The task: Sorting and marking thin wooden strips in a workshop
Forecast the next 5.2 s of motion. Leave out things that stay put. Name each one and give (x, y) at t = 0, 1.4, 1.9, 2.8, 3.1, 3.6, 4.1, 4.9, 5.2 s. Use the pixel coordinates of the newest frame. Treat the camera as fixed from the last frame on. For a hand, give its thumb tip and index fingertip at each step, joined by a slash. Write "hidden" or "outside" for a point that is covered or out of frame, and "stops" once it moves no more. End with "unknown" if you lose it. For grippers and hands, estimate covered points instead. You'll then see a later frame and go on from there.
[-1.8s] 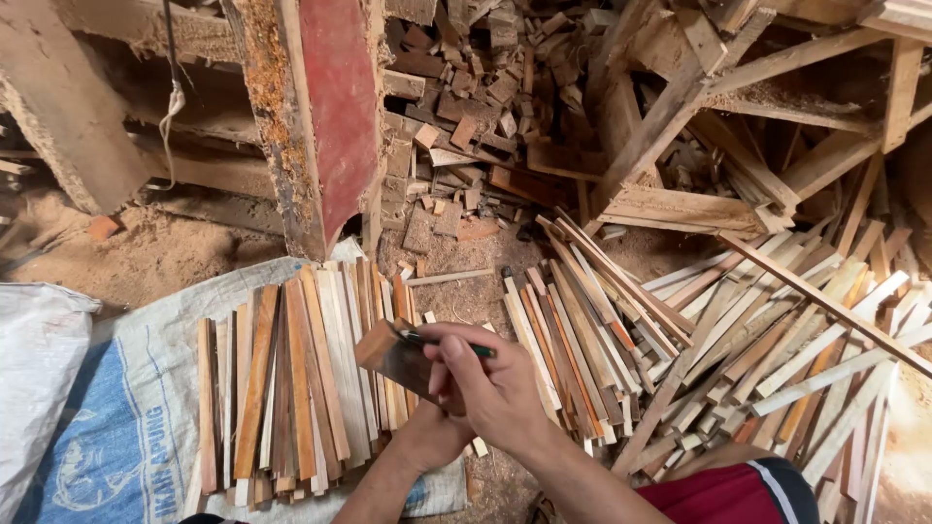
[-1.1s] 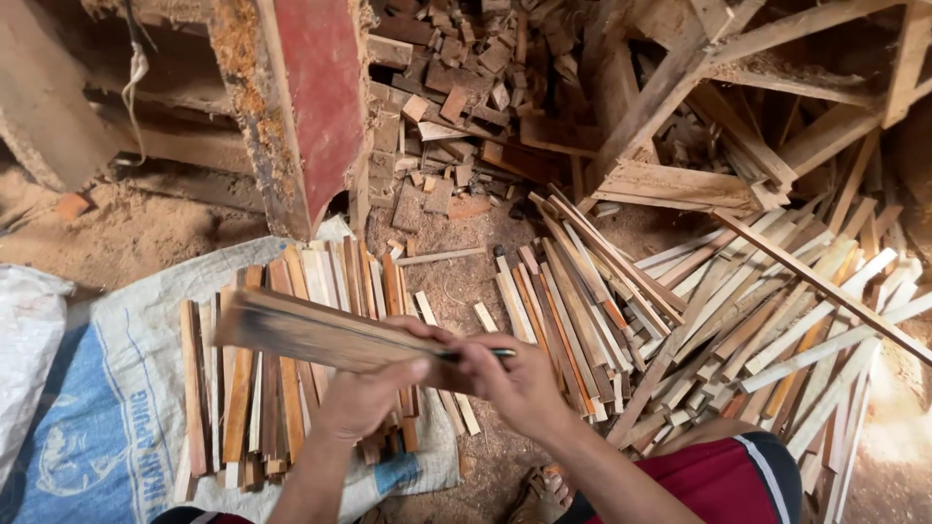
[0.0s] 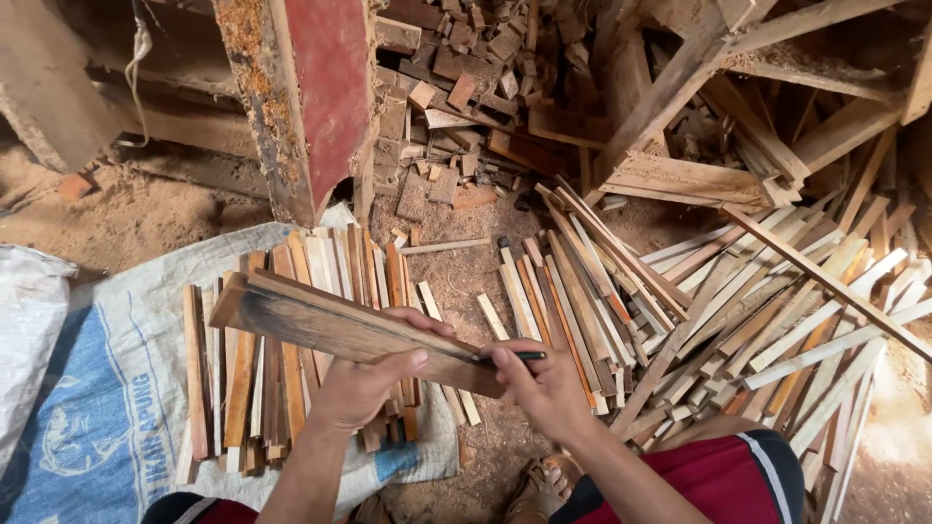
wooden template board with end stop: (357, 332) (242, 335) (328, 331) (386, 346) (405, 328) (496, 278) (446, 285) (392, 326) (400, 336)
dark green pen: (513, 357) (310, 377) (471, 381) (480, 360) (486, 372) hidden hidden (490, 360) (511, 339)
brown wooden strip: (367, 313) (266, 361) hidden hidden hidden hidden hidden hidden hidden
pale cream wooden strip: (450, 352) (450, 352) (450, 352) (457, 282) (402, 284) (365, 283) (382, 305) (394, 303) (412, 317)
left hand: (425, 363)/(428, 327) (259, 352)/(247, 350) (334, 312)/(342, 305) (378, 327)/(366, 277) (412, 317)/(399, 304) (409, 324)/(412, 302) (427, 339)/(428, 319) (438, 353)/(439, 316) (445, 364)/(448, 324)
right hand: (500, 361)/(487, 355) (291, 380)/(287, 372) (460, 389)/(464, 379) (463, 358)/(464, 351) (465, 367)/(459, 357) (494, 352)/(521, 330) (474, 378)/(497, 328) (461, 390)/(472, 343) (502, 344)/(496, 308)

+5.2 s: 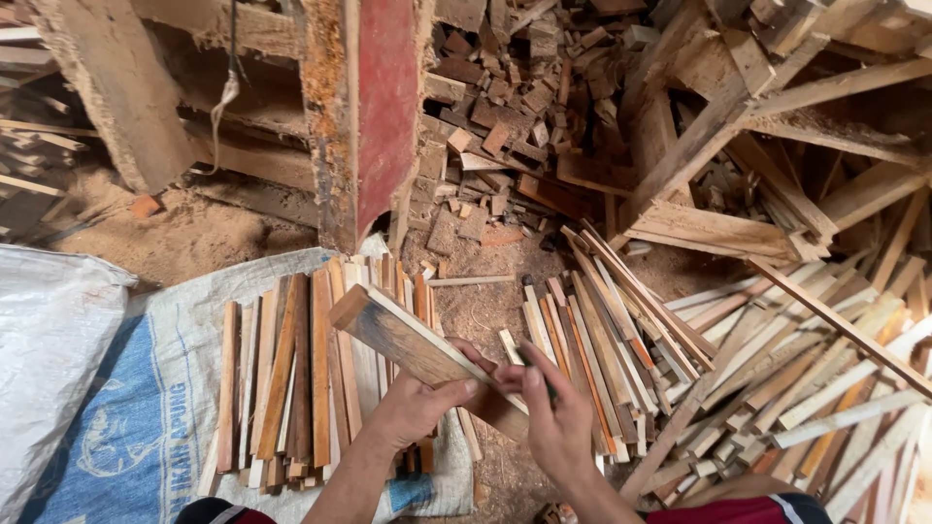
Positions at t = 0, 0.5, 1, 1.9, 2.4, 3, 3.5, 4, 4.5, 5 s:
wooden template board with end stop: (430, 361) (400, 354) (357, 348) (412, 360) (332, 372) (289, 354) (351, 350) (391, 332) (381, 324) (403, 346)
dark green pen: (536, 373) (507, 384) (540, 381) (532, 377) (455, 406) (334, 406) hidden hidden hidden hidden
pale cream wooden strip: (441, 345) (411, 341) (374, 330) (419, 341) (405, 361) (309, 376) hidden hidden hidden hidden
tan wooden strip: (460, 408) (460, 408) (460, 408) (460, 408) (460, 408) (460, 408) (460, 408) (460, 408) (457, 370) (493, 316)
left hand: (470, 392)/(475, 353) (465, 394)/(469, 356) (416, 376)/(414, 341) (462, 391)/(466, 348) (355, 371)/(347, 346) (308, 364)/(297, 368) (333, 322)/(359, 326) (383, 314)/(399, 316) (373, 309)/(390, 310) (419, 335)/(406, 332)
right hand: (527, 376)/(523, 341) (497, 382)/(480, 388) (529, 378)/(514, 381) (513, 367)/(497, 357) (433, 407)/(428, 408) (320, 410)/(319, 410) (522, 363)/(521, 356) (464, 435)/(469, 433) (451, 439)/(464, 434) (492, 373)/(486, 369)

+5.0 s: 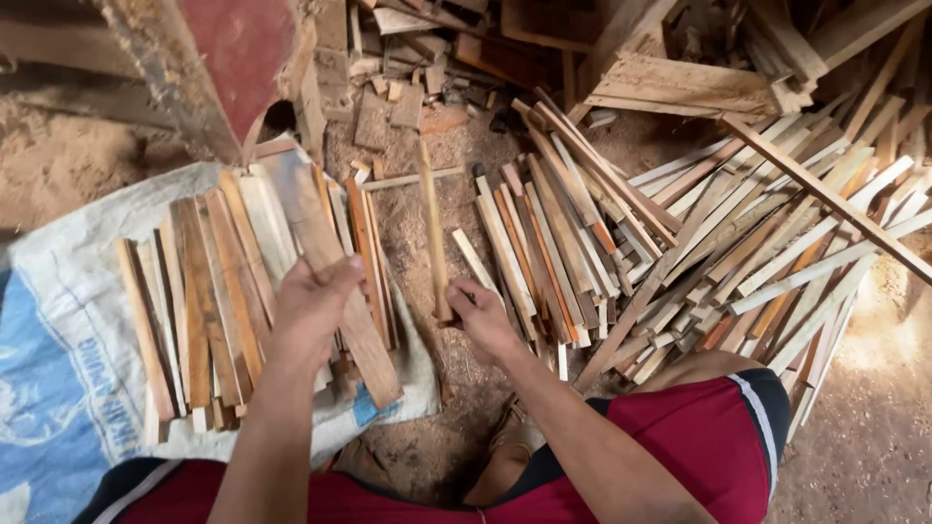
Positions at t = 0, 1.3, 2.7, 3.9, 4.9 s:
wooden template board with end stop: (338, 277) (332, 294) (343, 295) (415, 259) (389, 277)
tan wooden strip: (434, 233) (360, 246) (364, 246) (386, 287) (389, 273)
pinkish wooden strip: hidden (424, 336) (446, 272) (445, 280) (445, 280)
left hand: (354, 262)/(340, 259) (361, 293)/(336, 261) (373, 293)/(344, 268) (396, 283)/(404, 266) (439, 316)/(435, 275)
right hand: (450, 289)/(444, 286) (434, 383)/(446, 368) (455, 329)/(474, 305) (454, 319)/(447, 345) (448, 351)/(450, 304)

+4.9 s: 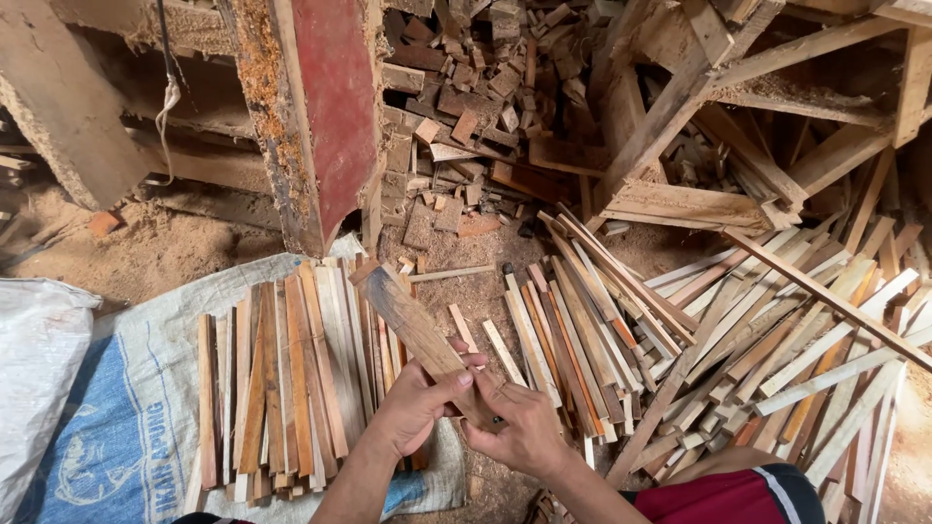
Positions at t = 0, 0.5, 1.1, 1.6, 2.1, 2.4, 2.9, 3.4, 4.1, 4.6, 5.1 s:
wooden template board with end stop: (425, 344) (426, 347) (418, 345) (414, 346) (455, 378) (449, 373) (438, 372) (389, 346) (419, 366) (402, 360) (337, 362)
dark green pen: hidden hidden hidden hidden (512, 344) (487, 336) (473, 330) (495, 383) (455, 325) (527, 374) hidden
tan wooden strip: (434, 332) (435, 336) (429, 333) (427, 335) (470, 361) (462, 354) (444, 343) (406, 328) (426, 331) (411, 345) (414, 356)
left hand: (467, 379)/(465, 345) (463, 382)/(463, 342) (460, 387)/(460, 344) (456, 383)/(458, 344) (489, 414)/(485, 386) (484, 415)/(476, 378) (480, 411)/(468, 385) (451, 385)/(453, 348) (481, 426)/(478, 412) (437, 383)/(441, 333) (355, 354)/(347, 332)
right hand: (472, 416)/(477, 371) (471, 417)/(475, 373) (471, 417)/(472, 376) (465, 424)/(472, 377) (524, 335)/(488, 335) (475, 334)/(457, 326) (458, 326)/(440, 323) (478, 381)/(465, 380) (445, 328)/(424, 309) (505, 371)/(494, 357) (440, 391)/(436, 400)

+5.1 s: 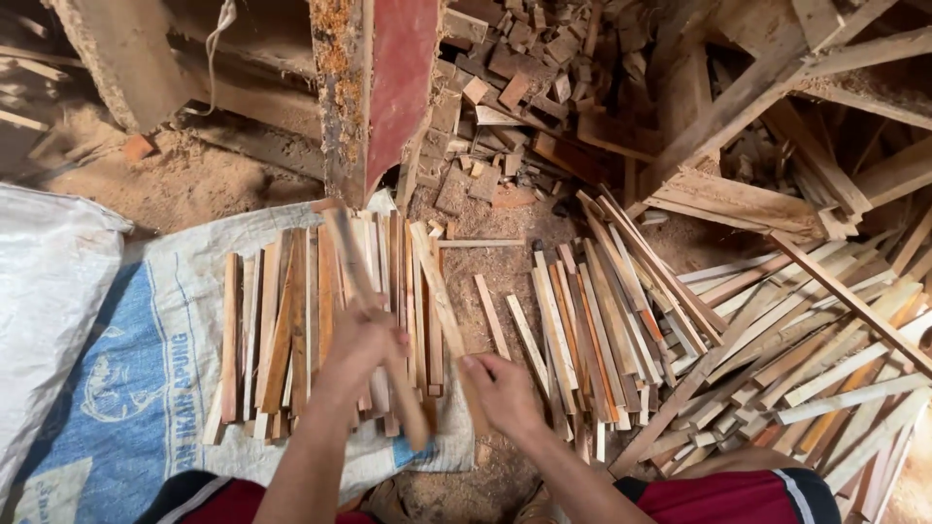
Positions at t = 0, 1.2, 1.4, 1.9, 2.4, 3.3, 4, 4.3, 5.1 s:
wooden template board with end stop: (374, 323) (397, 323) (417, 331) (494, 359) (506, 333) (539, 285) (450, 331) (447, 332) (444, 340)
dark green pen: hidden hidden hidden (551, 375) hidden hidden (542, 376) (541, 377) (512, 334)
tan wooden strip: (449, 326) (328, 324) stops
pinkish wooden strip: (494, 323) (494, 335) (492, 326) (475, 303) (488, 314) (465, 321) stops
left hand: (393, 317)/(385, 294) (390, 293)/(399, 303) (412, 308)/(403, 295) (493, 320)/(493, 314) (510, 351)/(515, 331) (500, 347)/(503, 336) (495, 359)/(494, 324) (497, 365)/(499, 327) (530, 392)/(527, 382)
right hand: (469, 363)/(462, 372) (523, 407)/(526, 390) (496, 390)/(497, 386) (528, 380)/(524, 362) (533, 371)/(514, 369) (549, 365)/(568, 318) (513, 391)/(524, 354) (516, 393)/(524, 355) (507, 334)/(478, 321)

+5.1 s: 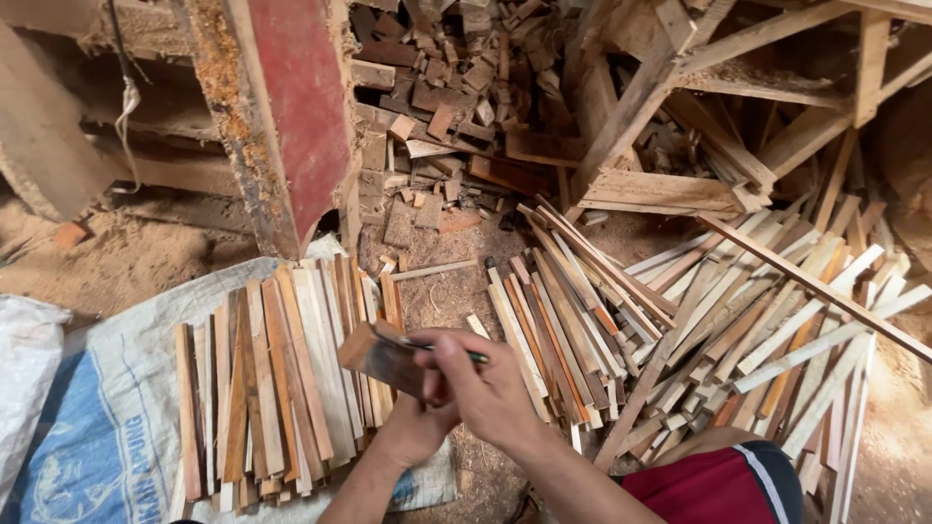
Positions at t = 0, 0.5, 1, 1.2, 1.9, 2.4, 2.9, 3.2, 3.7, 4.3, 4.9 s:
wooden template board with end stop: (390, 364) (394, 359) (353, 354) (362, 354) (350, 351) (341, 346) (337, 338) (357, 325) (326, 358) (262, 342) (329, 363)
dark green pen: (444, 349) (472, 352) (535, 367) (539, 373) (496, 374) (525, 376) (517, 384) (458, 386) (419, 389) (305, 397) (459, 366)
pinkish wooden strip: (405, 341) (409, 338) (367, 338) (374, 337) (359, 333) (356, 329) (352, 319) (367, 315) (381, 375) (290, 353) hidden
left hand: (482, 403)/(479, 393) (469, 399)/(469, 382) (396, 369)/(393, 335) (406, 368)/(405, 334) (428, 379)/(425, 344) (432, 383)/(426, 347) (427, 372)/(427, 343) (435, 378)/(429, 340) (353, 370)/(358, 375) (286, 373)/(277, 365) (332, 340)/(344, 348)
right hand: (438, 350)/(410, 342) (454, 353)/(431, 350) (524, 365)/(513, 376) (514, 365)/(505, 347) (465, 414)/(475, 375) (516, 377)/(493, 365) (494, 387)/(489, 357) (427, 414)/(440, 368) (395, 396)/(389, 397) (290, 408)/(287, 389) (444, 374)/(440, 362)

